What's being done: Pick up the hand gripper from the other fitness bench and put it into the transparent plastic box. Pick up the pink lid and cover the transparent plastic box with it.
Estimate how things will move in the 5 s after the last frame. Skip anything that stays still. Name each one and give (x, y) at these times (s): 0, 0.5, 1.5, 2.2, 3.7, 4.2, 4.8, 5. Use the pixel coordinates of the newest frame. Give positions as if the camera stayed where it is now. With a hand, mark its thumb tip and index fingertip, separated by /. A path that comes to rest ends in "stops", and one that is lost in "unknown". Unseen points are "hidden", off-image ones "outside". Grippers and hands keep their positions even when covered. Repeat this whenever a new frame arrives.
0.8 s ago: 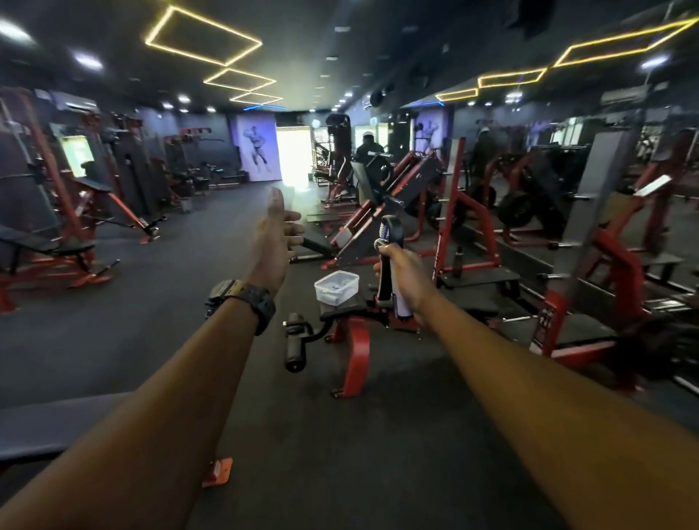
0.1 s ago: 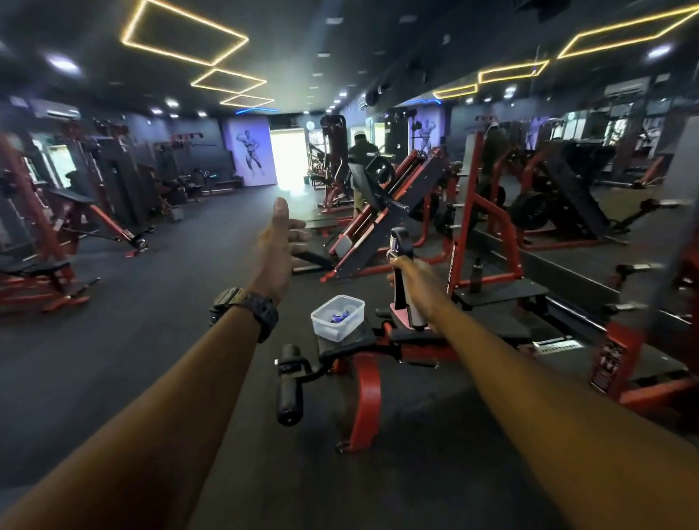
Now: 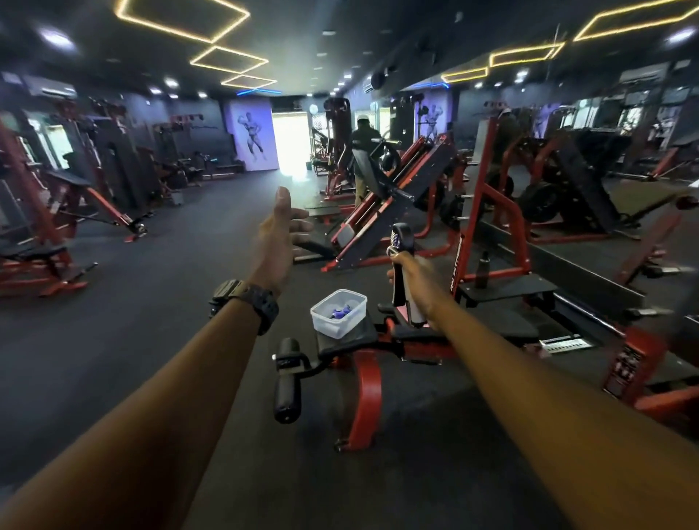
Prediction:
black and gray hand gripper: (404, 270) (372, 238) (340, 278) (347, 310) hidden (346, 307) stops
pink plastic lid: (406, 315) (406, 315) (406, 315) (406, 315) (406, 315) (406, 315) (414, 311) (406, 296)
left hand: (279, 191)/(312, 217) (302, 191)/(320, 207) (314, 238)/(322, 251) (315, 263)/(323, 275) (391, 197)/(398, 210) (403, 254)/(408, 266) (409, 281)/(405, 294) (399, 267)/(395, 279)
right hand: (390, 252)/(388, 266) (360, 227)/(360, 238) (332, 274)/(339, 275) (340, 304)/(347, 298) (429, 209)/(427, 220) (433, 279)/(431, 288) (437, 313)/(435, 316) (429, 297)/(427, 301)

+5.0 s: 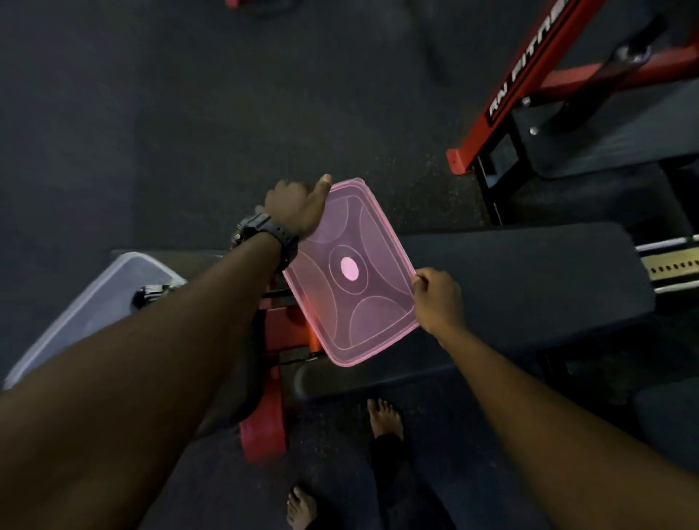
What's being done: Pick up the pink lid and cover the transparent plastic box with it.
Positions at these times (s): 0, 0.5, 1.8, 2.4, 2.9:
pink plastic lid: (349, 269) outside (117, 341) (127, 334) (128, 337)
left hand: (327, 171)/(316, 205) outside (48, 395)/(33, 396) (8, 364)/(21, 366) (7, 375)/(25, 367)
right hand: (420, 277)/(411, 280) (113, 223)/(112, 217) (140, 312)/(174, 273) (86, 320)/(95, 266) (84, 323)/(92, 270)

